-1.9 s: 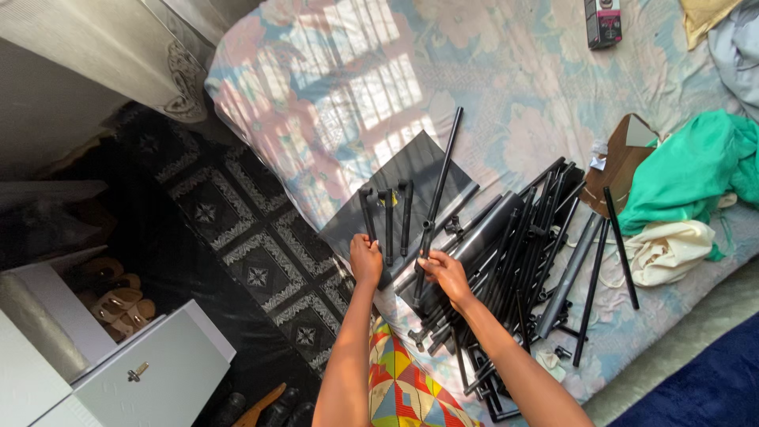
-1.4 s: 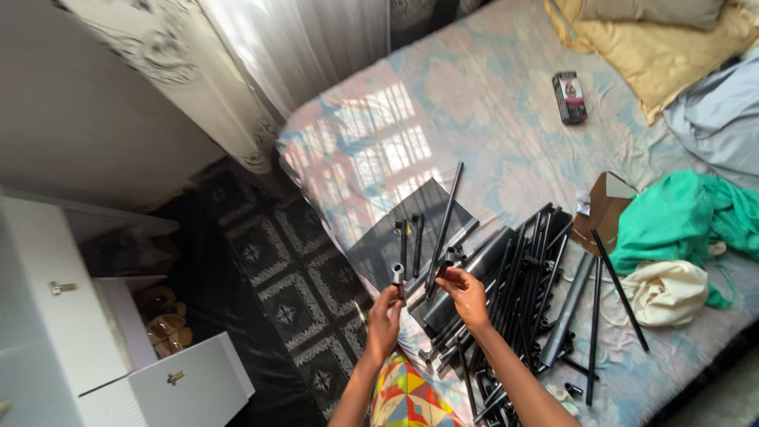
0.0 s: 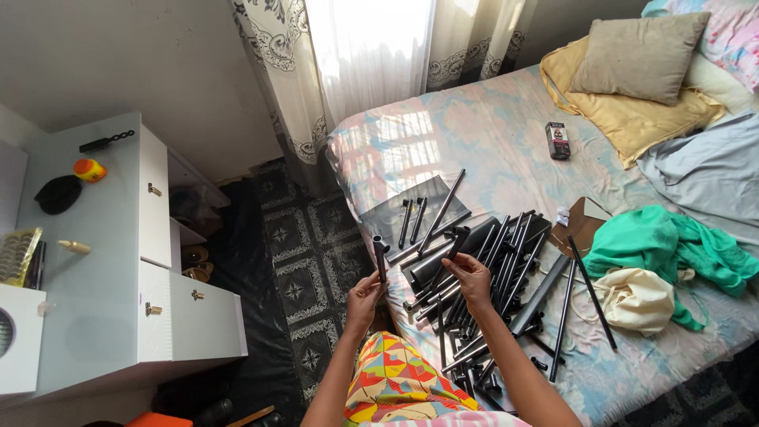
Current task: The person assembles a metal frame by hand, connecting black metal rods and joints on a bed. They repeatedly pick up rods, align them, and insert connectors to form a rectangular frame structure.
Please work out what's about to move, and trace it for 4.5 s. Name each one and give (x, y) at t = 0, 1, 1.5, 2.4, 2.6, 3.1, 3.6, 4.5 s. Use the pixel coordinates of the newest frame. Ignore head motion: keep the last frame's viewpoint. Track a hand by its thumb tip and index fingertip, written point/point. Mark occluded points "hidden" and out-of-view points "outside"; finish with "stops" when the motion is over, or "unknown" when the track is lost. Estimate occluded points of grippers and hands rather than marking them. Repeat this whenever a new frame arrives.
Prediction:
short black rod with joint: (455, 246) (461, 245) (459, 245) (461, 244) (459, 242) (425, 242) (416, 218) (420, 220)
left hand: (386, 284)/(384, 269) (375, 282)/(372, 270) (376, 283)/(372, 271) (378, 282)/(367, 274) (381, 284)/(375, 276) (388, 285)/(385, 280) (389, 273)/(390, 267) (389, 270)/(391, 264)
right hand: (446, 263)/(448, 256) (451, 261)/(453, 250) (450, 263)/(451, 252) (452, 264)/(459, 264) (452, 265)/(459, 266) (426, 268)/(427, 271) (417, 253)/(422, 249) (444, 252)/(451, 248)

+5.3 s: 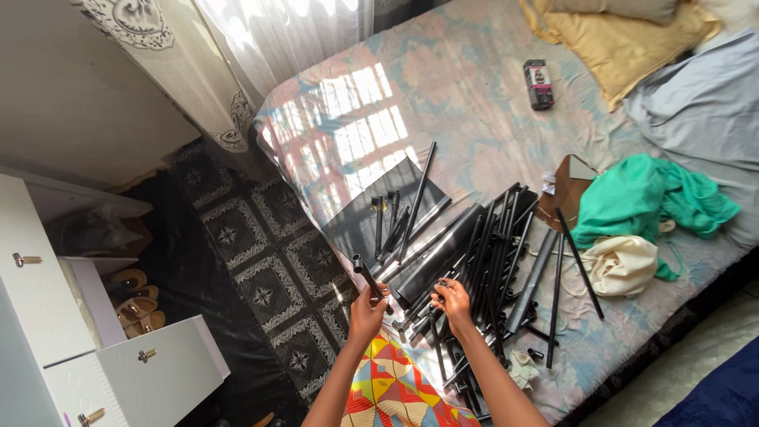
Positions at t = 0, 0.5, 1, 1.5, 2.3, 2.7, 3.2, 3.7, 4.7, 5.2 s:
short black rod with joint: (369, 279) (387, 302) (427, 323) (440, 354) (443, 382) (435, 371) (438, 371) (437, 371) (451, 375) (448, 362)
small black plastic connector: (444, 285) (451, 340) (457, 372) (460, 368) (472, 411) (459, 399) (459, 397) (461, 401) (483, 414) hidden
left hand: (385, 301)/(384, 287) (398, 328)/(401, 303) (428, 353)/(424, 330) (431, 328)/(425, 313) (445, 336)/(442, 307) (450, 338)/(436, 307) (449, 340)/(436, 311) (447, 338)/(436, 311) (453, 347)/(454, 323) (456, 351)/(452, 322)
right hand: (438, 284)/(439, 279) (441, 310)/(441, 307) (429, 334)/(427, 330) (422, 349)/(427, 339) (443, 349)/(434, 357) (433, 349)/(420, 341) (430, 347)/(420, 343) (433, 348)/(421, 345) (454, 356)/(439, 356) (456, 350)/(443, 347)

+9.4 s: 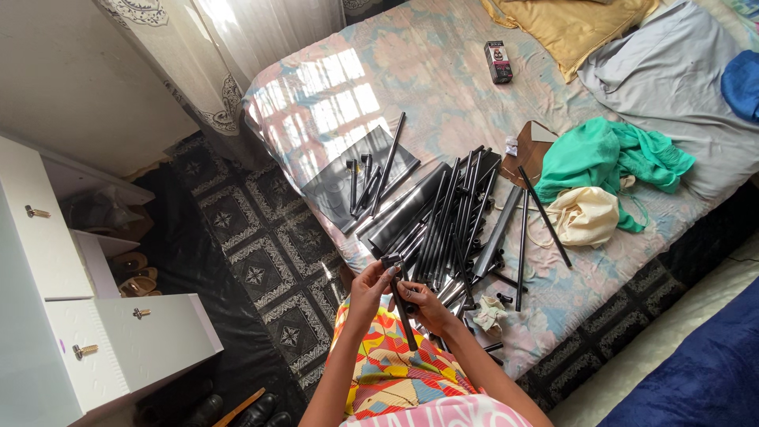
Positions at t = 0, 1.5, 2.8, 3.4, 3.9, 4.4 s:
short black rod with joint: (402, 308) (350, 292) (387, 236) (433, 245) (418, 254) (394, 249)
small black plastic connector: (412, 308) (383, 320) (400, 248) (448, 216) (433, 230) (406, 230)
left hand: (392, 270)/(395, 263) (321, 263)/(331, 264) (386, 222)/(387, 214) (422, 243)/(424, 231) (419, 263)/(414, 244) (394, 262)/(391, 247)
right hand: (401, 283)/(387, 292) (362, 304)/(361, 317) (403, 233)/(392, 237) (454, 215)/(452, 201) (431, 239)/(434, 219) (401, 238)/(402, 218)

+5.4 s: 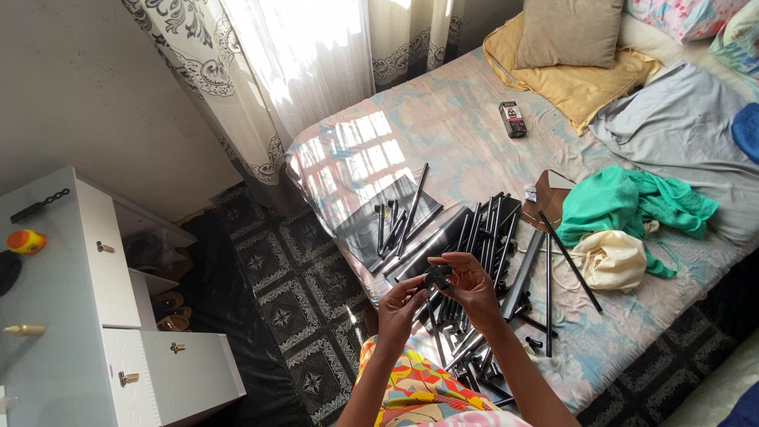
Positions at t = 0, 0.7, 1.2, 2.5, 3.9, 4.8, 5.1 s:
short black rod with joint: (425, 288) (429, 287) (437, 301) (433, 283) (413, 297) (365, 290) (356, 282)
small black plastic connector: (438, 276) (438, 268) (460, 248) (451, 259) (413, 266) (370, 282) (347, 281)
left hand: (426, 293)/(425, 278) (426, 288)/(437, 291) (436, 277)/(451, 281) (440, 291)/(435, 275) (416, 290)/(417, 276) (370, 291)/(363, 283) (356, 283)/(354, 278)
right hand: (438, 286)/(443, 257) (437, 278)/(433, 257) (465, 258)/(456, 242) (459, 269)/(450, 242) (469, 251)/(471, 236) (423, 290)/(419, 278) (395, 265)/(397, 264)

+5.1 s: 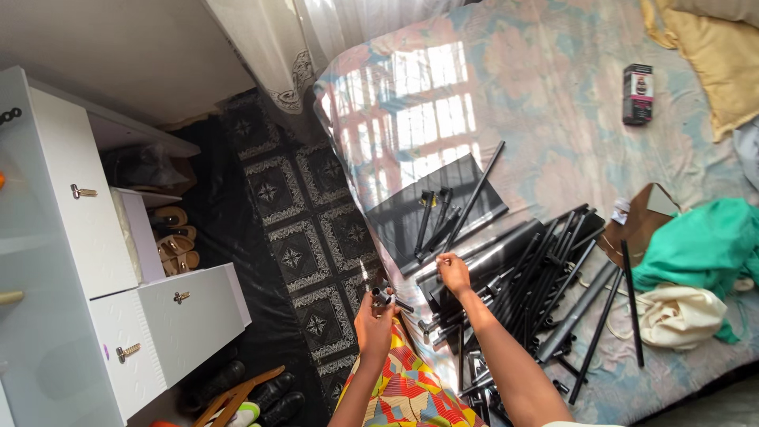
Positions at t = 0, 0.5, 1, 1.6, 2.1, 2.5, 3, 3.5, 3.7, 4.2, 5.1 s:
short black rod with joint: (393, 301) (388, 279) (387, 280) (386, 304) (388, 283) (410, 297) (416, 321) (420, 322) (427, 320) (429, 313) (452, 397)
short black rod with joint: (440, 234) (442, 233) (468, 278) (506, 272) stops
small black plastic connector: (381, 297) (379, 275) (386, 273) (386, 300) (388, 280) (412, 295) (418, 318) (422, 319) (428, 317) (432, 309) (457, 383)
long black metal rod: hidden hidden hidden hidden hidden (522, 271) (522, 271) (524, 273) (529, 269) (550, 285) (620, 422)
left hand: (392, 303)/(390, 293) (390, 280)/(387, 273) (397, 279)/(396, 279) (382, 312)/(379, 279) (384, 292)/(388, 264) (408, 305)/(414, 276) (417, 331)/(421, 300) (421, 332)/(424, 299) (426, 331)/(429, 296) (437, 323)/(431, 296) (467, 397)/(455, 370)
right hand: (434, 257)/(436, 254) (438, 236)/(444, 235) (466, 265)/(468, 260) (457, 257)/(460, 249) (449, 255)/(455, 249) (516, 295)/(511, 293) (468, 323)/(489, 321) (486, 325)/(505, 330) (482, 315)/(491, 319) (499, 315)/(503, 309) (538, 400)/(543, 394)

